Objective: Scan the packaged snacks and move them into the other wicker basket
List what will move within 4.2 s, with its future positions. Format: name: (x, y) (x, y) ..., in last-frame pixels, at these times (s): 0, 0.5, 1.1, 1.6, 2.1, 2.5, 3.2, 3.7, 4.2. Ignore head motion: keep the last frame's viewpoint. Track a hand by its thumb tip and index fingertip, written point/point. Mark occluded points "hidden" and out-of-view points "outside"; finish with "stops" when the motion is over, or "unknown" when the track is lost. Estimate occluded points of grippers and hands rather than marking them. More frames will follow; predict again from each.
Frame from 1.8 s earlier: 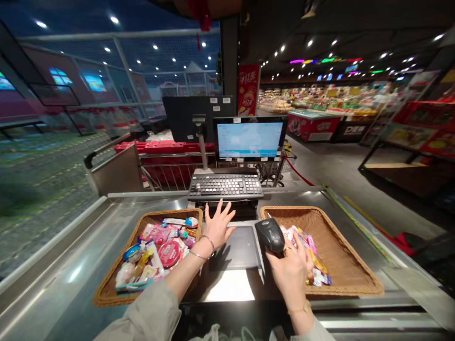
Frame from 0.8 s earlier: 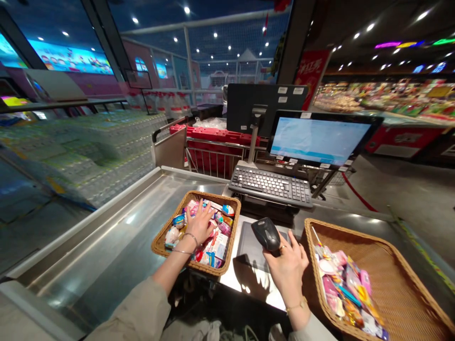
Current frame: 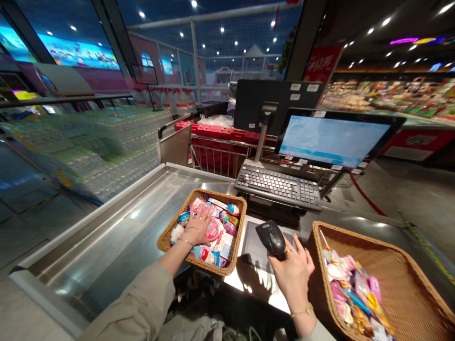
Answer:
black handheld barcode scanner: (272, 238) (273, 239) (273, 240) (274, 242) (270, 243) (268, 243) (268, 243) (271, 243) (293, 249)
round pink snack container: (211, 230) (213, 228) (223, 219) (233, 217) (239, 217) (243, 217) (245, 216) (248, 214) (264, 216)
left hand: (210, 245)/(212, 218) (213, 240)/(212, 218) (223, 229)/(223, 208) (233, 226)/(233, 203) (240, 228)/(238, 203) (245, 227)/(242, 202) (247, 226)/(244, 202) (251, 227)/(247, 201) (267, 228)/(266, 203)
right hand: (273, 252)/(275, 242) (274, 253)/(276, 244) (275, 255)/(276, 245) (277, 259)/(277, 247) (276, 258)/(274, 250) (275, 258)/(272, 249) (276, 258)/(271, 248) (279, 259)/(275, 247) (300, 266)/(298, 252)

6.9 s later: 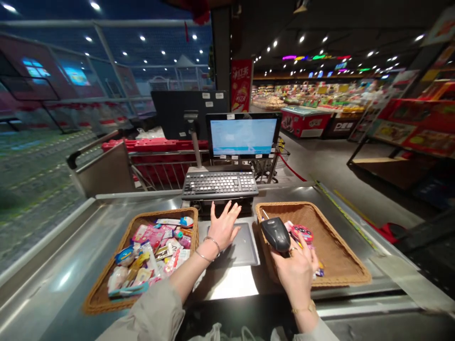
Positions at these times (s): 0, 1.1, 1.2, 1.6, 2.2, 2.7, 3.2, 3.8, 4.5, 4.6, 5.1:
black handheld barcode scanner: (275, 234) (218, 235) (217, 236) (217, 236) (218, 236) (221, 237) (224, 237) stops
left hand: (241, 226)/(242, 208) (168, 248)/(168, 230) (163, 249)/(163, 231) (146, 247)/(152, 237) (153, 243)/(152, 243) (142, 230)/(141, 229) (162, 239)/(162, 235) (164, 238)/(155, 241) (162, 249)/(154, 249) (165, 247)/(154, 252) (156, 243)/(158, 238)
right hand: (274, 244)/(280, 237) (220, 247)/(222, 239) (219, 247)/(221, 240) (220, 247)/(222, 240) (220, 247)/(222, 241) (223, 248)/(225, 242) (227, 248)/(229, 241) (232, 249)/(233, 241) stops

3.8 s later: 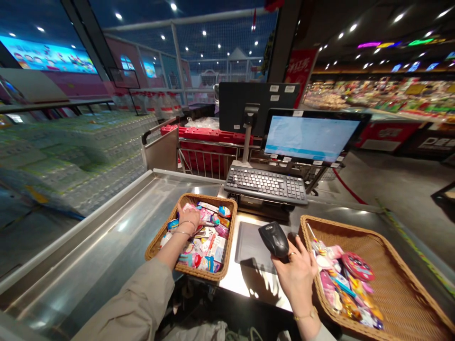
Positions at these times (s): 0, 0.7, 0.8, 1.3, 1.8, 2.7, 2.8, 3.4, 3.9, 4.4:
long white and purple candy pack: hidden hidden hidden hidden hidden (232, 228) (231, 227) (244, 217) (254, 215) (257, 214)
left hand: (206, 219)/(197, 218) (203, 228)/(196, 226) (205, 227)/(196, 228) (200, 221)/(201, 217) (217, 224)/(217, 220) (222, 230)/(225, 225) (222, 229)/(225, 225) (234, 221)/(236, 216) (243, 218)/(244, 214) (247, 218)/(247, 213)

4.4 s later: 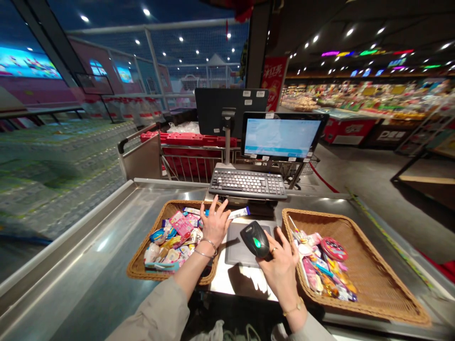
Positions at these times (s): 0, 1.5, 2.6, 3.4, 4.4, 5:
black handheld barcode scanner: (255, 240) (313, 247) (326, 246) (266, 231) (248, 231) (248, 227)
long white and purple candy pack: (237, 213) (286, 218) (310, 266) stops
left hand: (231, 218)/(231, 213) (276, 218)/(278, 214) (294, 230)/(296, 210) (233, 227)/(230, 208) (200, 227)/(196, 212) (206, 226)/(205, 217)
right hand: (263, 253)/(259, 241) (313, 259)/(319, 247) (322, 257)/(332, 248) (269, 245)/(270, 232) (251, 244)/(251, 236) (251, 239)/(251, 231)

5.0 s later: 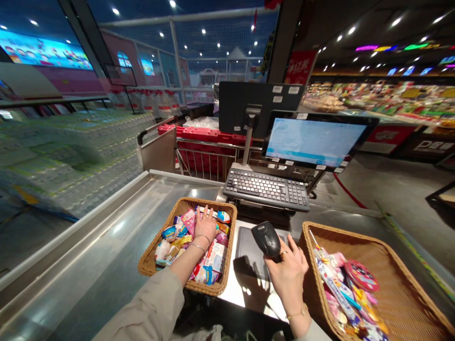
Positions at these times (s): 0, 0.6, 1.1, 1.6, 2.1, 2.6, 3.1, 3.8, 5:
green candy tube with teal cap: hidden (211, 222) (204, 227) (203, 225) (205, 227) (205, 228) (205, 230) (208, 229) (232, 219)
left hand: (218, 229)/(217, 219) (214, 223)/(213, 218) (197, 230)/(197, 227) (196, 226)/(195, 229) (197, 226)/(200, 222) (195, 231)/(198, 221) (198, 232)/(200, 225) (200, 230)/(203, 224) (221, 220)/(221, 214)
right hand: (270, 254)/(270, 244) (269, 254)/(269, 244) (265, 257)/(265, 247) (266, 258)/(266, 246) (266, 258)/(266, 246) (267, 258)/(267, 247) (268, 258)/(268, 247) (271, 260)/(270, 249) (275, 265)/(273, 252)

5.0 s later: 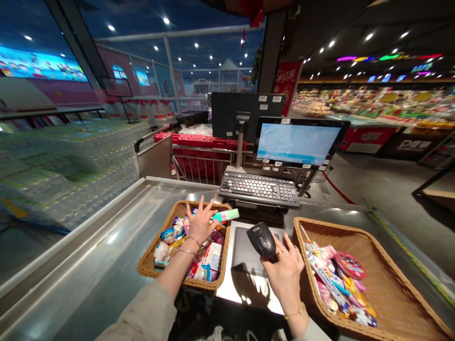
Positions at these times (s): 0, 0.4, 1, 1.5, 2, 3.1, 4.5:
black handheld barcode scanner: (262, 240) (263, 240) (263, 242) (263, 244) (262, 246) (298, 255) (372, 291)
green candy tube with teal cap: (227, 216) (234, 214) (241, 214) (241, 214) (243, 214) (270, 218) (325, 240)
left hand: (217, 219)/(217, 213) (225, 219)/(225, 213) (232, 218)/(232, 213) (232, 218)/(233, 213) (234, 218)/(234, 213) (258, 221)/(259, 215) (308, 237)/(312, 232)
right hand: (267, 255)/(265, 244) (270, 256)/(268, 243) (271, 258)/(268, 244) (270, 260)/(266, 246) (270, 264)/(265, 252) (305, 272)/(305, 257) (368, 303)/(381, 297)

